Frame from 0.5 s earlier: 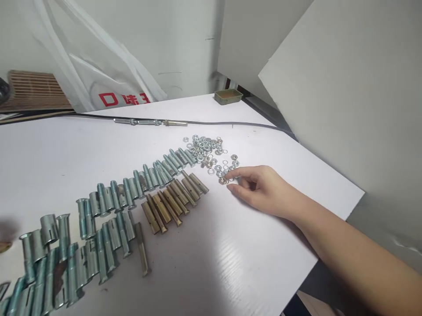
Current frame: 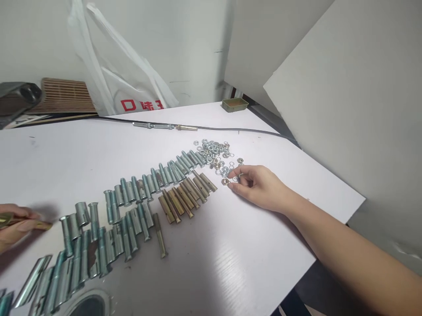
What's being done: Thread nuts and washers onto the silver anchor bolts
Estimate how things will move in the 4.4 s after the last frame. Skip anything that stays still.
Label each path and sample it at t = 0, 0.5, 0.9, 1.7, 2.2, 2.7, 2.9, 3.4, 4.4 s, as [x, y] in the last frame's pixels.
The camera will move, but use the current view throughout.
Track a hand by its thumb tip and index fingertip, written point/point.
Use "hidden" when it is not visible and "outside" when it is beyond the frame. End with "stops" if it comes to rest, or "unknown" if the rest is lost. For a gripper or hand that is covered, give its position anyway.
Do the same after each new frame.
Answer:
brass-colored anchor bolt: hidden [9, 218] outside outside outside outside outside outside outside
small metal nut: [226, 182] [224, 187] [224, 187] [224, 187] [207, 193] outside outside [9, 221] outside
right hand: [233, 186]/[232, 183] [234, 184]/[237, 188] outside/[37, 224] [191, 185]/[211, 186] [197, 203]/[211, 203] outside outside outside outside

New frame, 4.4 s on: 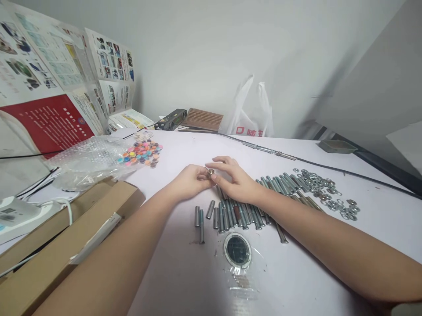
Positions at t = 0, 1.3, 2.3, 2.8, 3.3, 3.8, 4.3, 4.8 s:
brass-colored anchor bolt: [208, 174] [313, 161] [313, 160] [317, 159] stops
brass-colored anchor bolt: [315, 205] [315, 205] [315, 205] [315, 205] [311, 203] [311, 190] [218, 170] [215, 161]
small metal nut: [212, 172] hidden [324, 162] stops
right hand: [214, 176]/[206, 166] [319, 160]/[322, 165] [318, 155]/[328, 165] [315, 197]/[327, 206] [319, 209]/[336, 212] [309, 202]/[331, 204] [216, 179]/[224, 185] [212, 162]/[210, 167]

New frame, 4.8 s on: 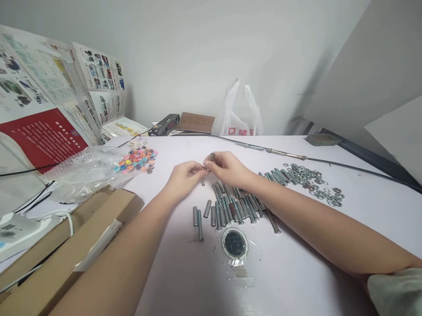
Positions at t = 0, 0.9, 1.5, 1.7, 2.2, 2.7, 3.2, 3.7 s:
brass-colored anchor bolt: [209, 162] [200, 167] [194, 173] stops
left hand: [208, 171]/[206, 172] [209, 178]/[204, 179] [208, 181]/[205, 183] [209, 183]/[206, 184] [211, 179]/[207, 183] stops
right hand: [205, 163]/[204, 168] [298, 157]/[301, 157] [313, 184]/[324, 179] [312, 186]/[321, 181] [322, 168]/[326, 168] [328, 173]/[335, 175] [317, 183]/[317, 182] [315, 176]/[322, 179]

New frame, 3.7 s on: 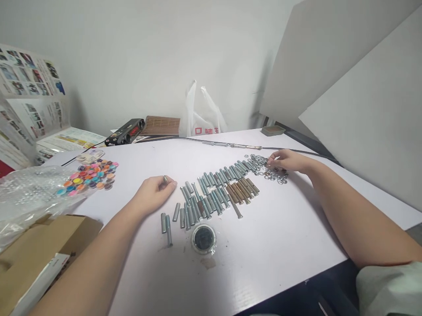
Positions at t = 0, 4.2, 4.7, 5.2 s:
small metal nut: [268, 164] [255, 157] [168, 181] [170, 181]
right hand: [267, 163]/[272, 165] [254, 156]/[257, 161] [167, 179]/[171, 184] [177, 176]/[175, 175]

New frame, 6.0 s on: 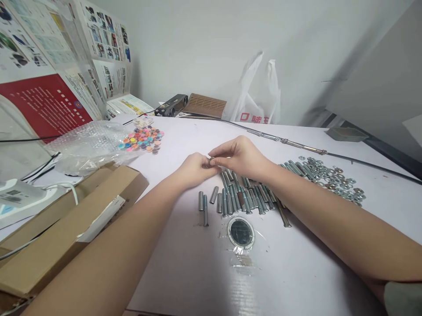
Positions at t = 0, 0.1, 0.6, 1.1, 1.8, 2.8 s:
right hand: [214, 163]/[209, 160] [214, 163]/[209, 162] [211, 165]/[211, 158] [213, 165]/[219, 163] [218, 144]/[229, 165] [214, 161]/[216, 164]

